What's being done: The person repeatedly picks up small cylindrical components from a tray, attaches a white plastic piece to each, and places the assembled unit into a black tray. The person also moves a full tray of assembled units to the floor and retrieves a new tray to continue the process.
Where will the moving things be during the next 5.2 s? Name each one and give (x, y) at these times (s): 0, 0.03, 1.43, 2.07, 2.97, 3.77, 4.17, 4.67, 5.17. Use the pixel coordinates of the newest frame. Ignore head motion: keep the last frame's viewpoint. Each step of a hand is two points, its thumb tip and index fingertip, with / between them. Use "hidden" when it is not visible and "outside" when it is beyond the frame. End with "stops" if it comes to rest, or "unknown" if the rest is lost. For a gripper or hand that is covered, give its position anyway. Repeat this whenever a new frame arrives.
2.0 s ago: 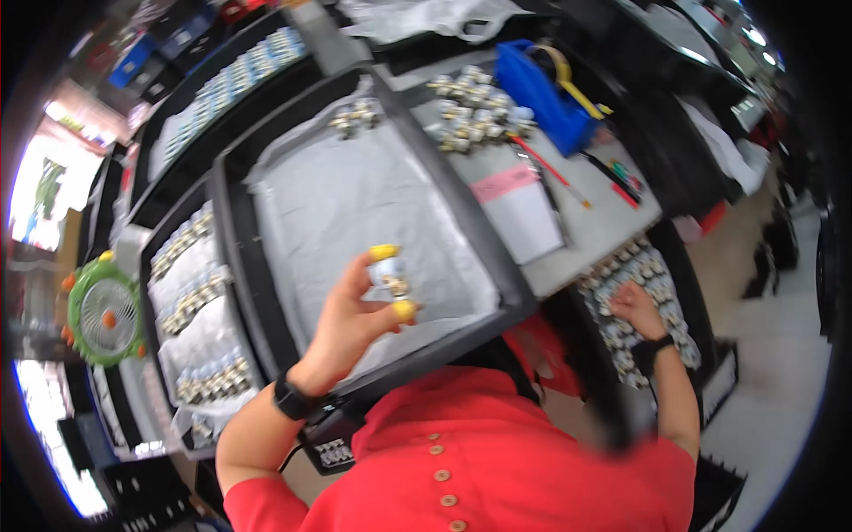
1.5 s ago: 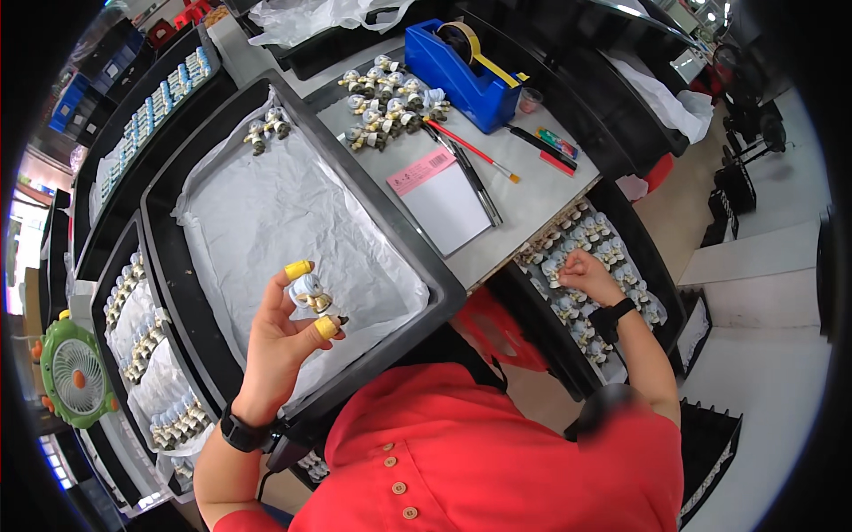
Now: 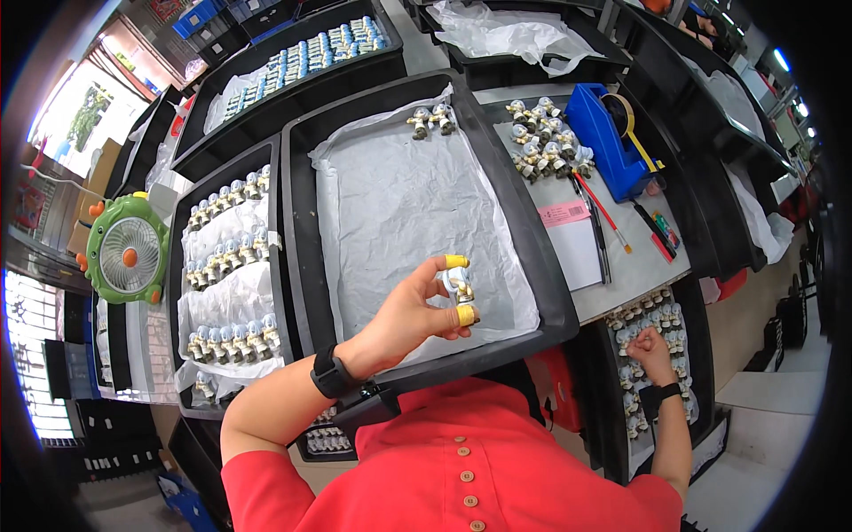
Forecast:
small white figurine with pale blue hair: (459, 286) (459, 286) (468, 281) (448, 243) (320, 228) (327, 233) (327, 234) stops
left hand: (474, 315)/(468, 266) (474, 314)/(468, 266) (479, 303)/(472, 260) (456, 262)/(446, 219) (319, 241)/(317, 206) (326, 250)/(322, 205) (329, 251)/(324, 208) (327, 252)/(322, 209) (318, 248)/(324, 206)
right hand: (628, 350)/(638, 341) (627, 351)/(637, 342) (502, 318)/(502, 283) (484, 286)/(471, 251) (345, 248)/(338, 224) (350, 254)/(342, 230) (353, 255)/(344, 231) (347, 265)/(338, 220) (347, 266)/(336, 222)

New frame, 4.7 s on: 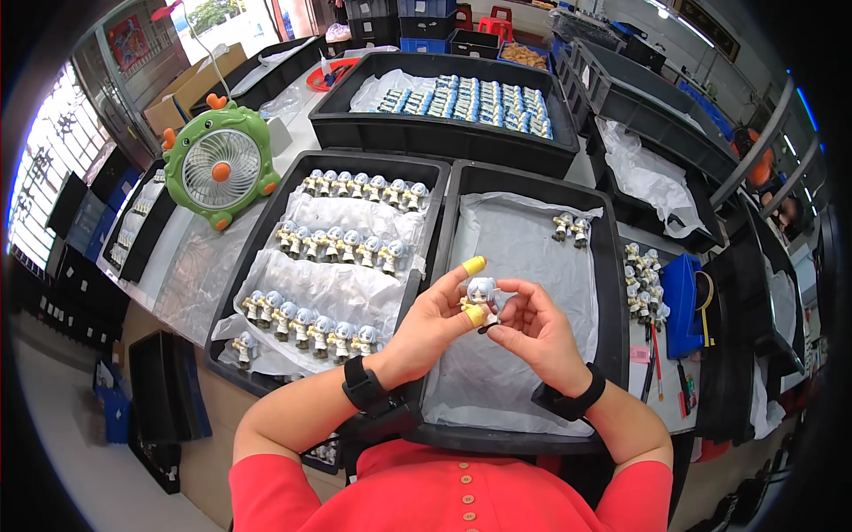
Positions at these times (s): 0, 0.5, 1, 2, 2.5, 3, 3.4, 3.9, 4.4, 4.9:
small white figurine with pale blue hair: (483, 301) (488, 300) (486, 307) (487, 315) (483, 310) (497, 296) (491, 302) (488, 302) (491, 303) (525, 315)
left hand: (484, 311)/(484, 267) (482, 305)/(492, 268) (481, 321)/(496, 267) (484, 331)/(489, 259) (468, 312)/(489, 264) (485, 306)/(488, 259) (487, 307)/(490, 267) (483, 302)/(487, 274) (488, 305)/(490, 279) (495, 331)/(504, 290)
right hand: (494, 330)/(500, 287) (501, 333)/(506, 291) (495, 345)/(506, 291) (487, 350)/(502, 296) (490, 345)/(508, 296) (522, 299)/(505, 293) (510, 306)/(492, 308) (500, 315)/(493, 302) (500, 318)/(495, 303) (532, 328)/(517, 313)

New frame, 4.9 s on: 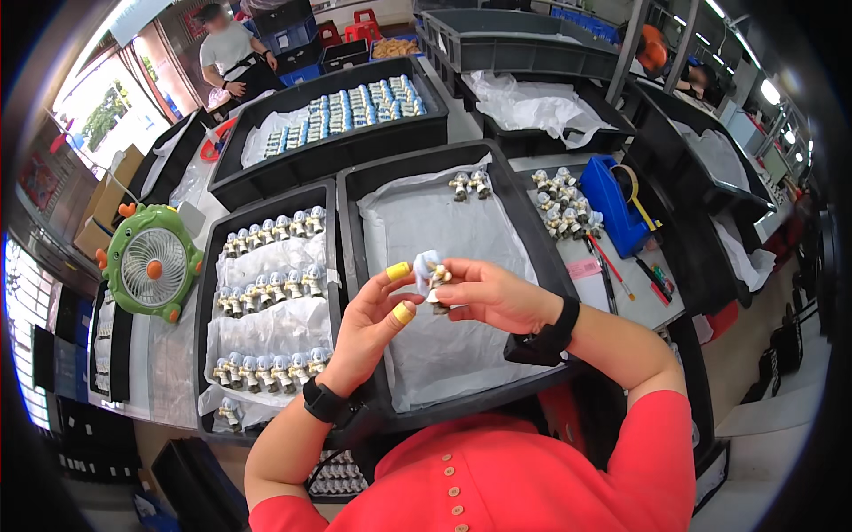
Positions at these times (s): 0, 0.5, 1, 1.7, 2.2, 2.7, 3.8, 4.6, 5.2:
small white figurine with pale blue hair: (433, 279) (541, 232) (527, 229) (484, 230) (476, 239) (698, 345) (661, 454) hidden hidden
left hand: (411, 305)/(408, 267) (407, 301)/(406, 272) (412, 304)/(413, 277) (432, 310)/(436, 288) (429, 317)/(434, 298) (408, 315)/(412, 295) (402, 314)/(405, 295) outside outside
right hand: (442, 288)/(427, 281) (544, 240)/(540, 238) (536, 234)/(527, 235) (496, 227)/(485, 238) (489, 244)/(476, 241) (690, 359)/(690, 344) (661, 462)/(663, 459) (694, 376)/(698, 366) (459, 203)/(461, 190)

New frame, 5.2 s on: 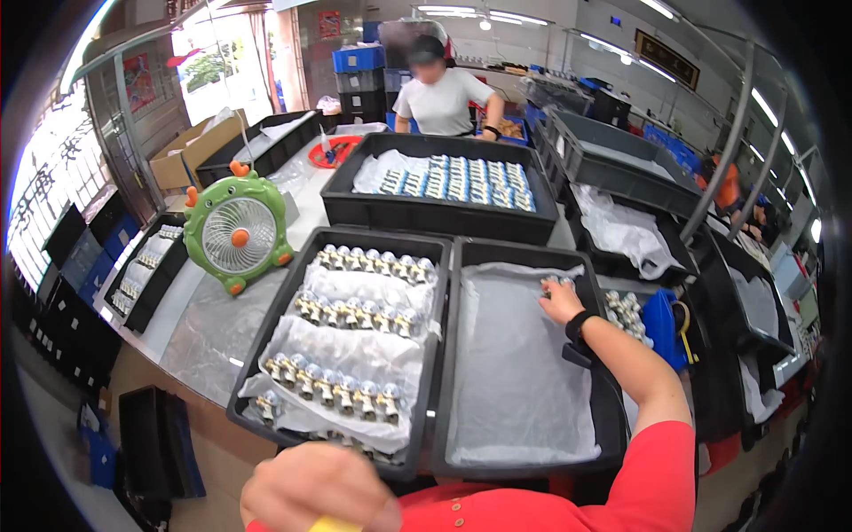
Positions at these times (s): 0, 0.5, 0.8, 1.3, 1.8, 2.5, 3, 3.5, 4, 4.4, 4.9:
small white figurine with pale blue hair: (550, 285) (530, 292) (497, 330) (496, 333) (492, 339) (488, 346) (492, 351) (494, 351) (496, 349) (485, 345) (487, 351)
left hand: outside/(367, 521) (465, 365)/(473, 341) (488, 352)/(481, 313) (486, 354)/(480, 320) (487, 356)/(481, 325) (485, 355)/(480, 330) (487, 362)/(482, 333) (481, 359)/(482, 333) (485, 356)/(485, 331) (474, 337)/(490, 328) (470, 337)/(493, 332)
right hand: (548, 304)/(552, 293) (535, 300)/(529, 299) (507, 342)/(509, 325) (503, 350)/(506, 326) (494, 364)/(497, 328) (502, 354)/(496, 334) (504, 349)/(497, 337) (507, 346)/(497, 337) (508, 344)/(499, 336) (497, 370)/(496, 344) (495, 370)/(497, 335)

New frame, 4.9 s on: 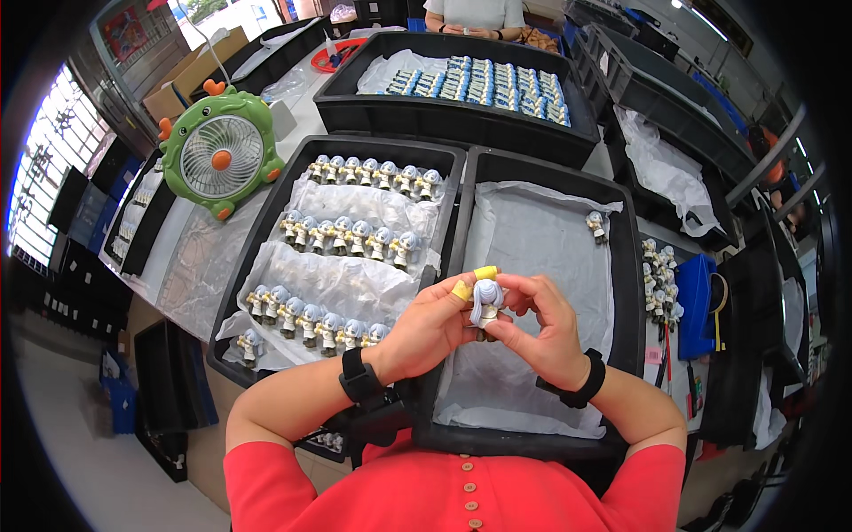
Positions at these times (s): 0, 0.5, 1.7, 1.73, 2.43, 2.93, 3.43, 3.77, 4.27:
left hand: (466, 279)/(498, 271) (465, 276)/(500, 278) (459, 271)/(491, 273) (459, 271)/(491, 274) (457, 267)/(486, 263) (467, 284)/(482, 267) (486, 311)/(484, 253) (497, 335)/(500, 259) (493, 322)/(494, 274)
right hand: (495, 325)/(502, 280) (511, 307)/(502, 277) (506, 316)/(505, 274) (507, 316)/(506, 274) (495, 337)/(511, 298) (494, 335)/(511, 320) (495, 325)/(501, 307) (499, 318)/(495, 297) (505, 307)/(492, 287)

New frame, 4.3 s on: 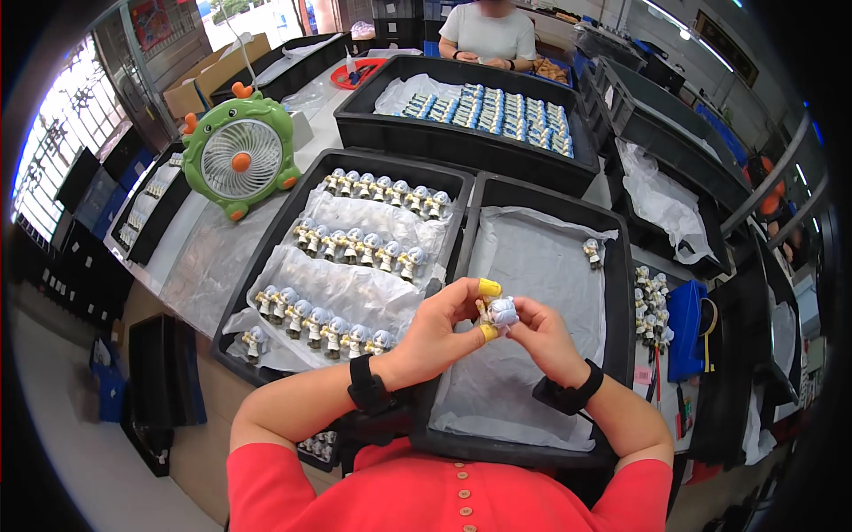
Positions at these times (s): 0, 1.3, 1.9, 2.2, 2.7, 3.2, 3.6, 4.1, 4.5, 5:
small white figurine with pale blue hair: (499, 313) (278, 341) (263, 333) (251, 329) (266, 345) stops
pleated white tissue paper sheet: (347, 278) (347, 278) (347, 278) (347, 278) (350, 291) (350, 292) (344, 290) (334, 300) (337, 294) (335, 290)
left hand: (493, 332)/(496, 289) (279, 350)/(275, 327) (269, 342)/(270, 312) (260, 339)/(258, 310) (273, 349)/(267, 326) (277, 343)/(270, 332) (282, 341)/(276, 324) (306, 381)/(327, 372) (302, 384)/(324, 382) (309, 392)/(332, 390)
right hand: (504, 321)/(493, 303) (523, 312)/(515, 303) (513, 318)/(507, 311) (457, 359)/(450, 350) (375, 348)/(383, 342) (380, 342)/(387, 340) (374, 347)/(380, 340) (384, 388)/(374, 385) (384, 406)/(391, 404) (379, 402)/(379, 392)

